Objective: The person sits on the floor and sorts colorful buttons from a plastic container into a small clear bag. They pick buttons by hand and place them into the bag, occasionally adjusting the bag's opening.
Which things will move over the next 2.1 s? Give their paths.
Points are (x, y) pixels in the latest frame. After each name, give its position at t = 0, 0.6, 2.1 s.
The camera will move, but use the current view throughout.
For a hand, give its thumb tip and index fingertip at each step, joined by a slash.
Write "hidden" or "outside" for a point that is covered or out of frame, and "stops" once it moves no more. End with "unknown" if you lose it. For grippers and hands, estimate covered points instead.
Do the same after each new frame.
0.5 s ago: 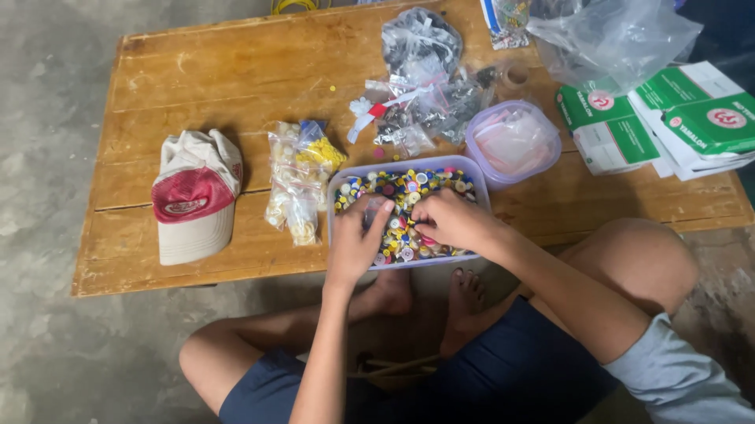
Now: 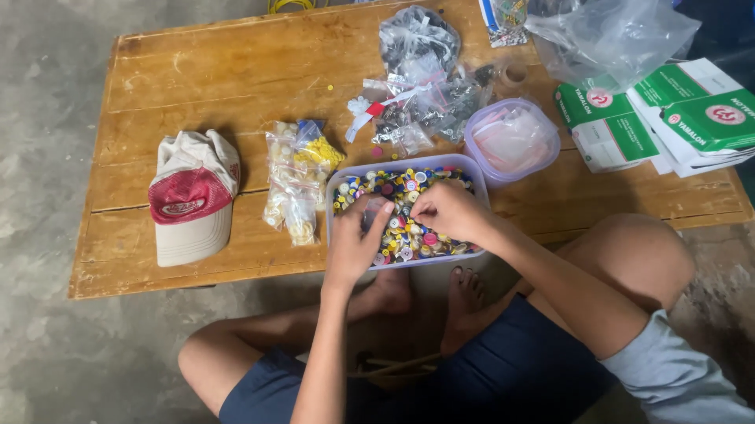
left hand: (389, 202)/(390, 203) (378, 200)/(394, 197) (383, 208)/(375, 188)
right hand: (417, 218)/(411, 217) (396, 195)/(383, 184) (437, 229)/(434, 226)

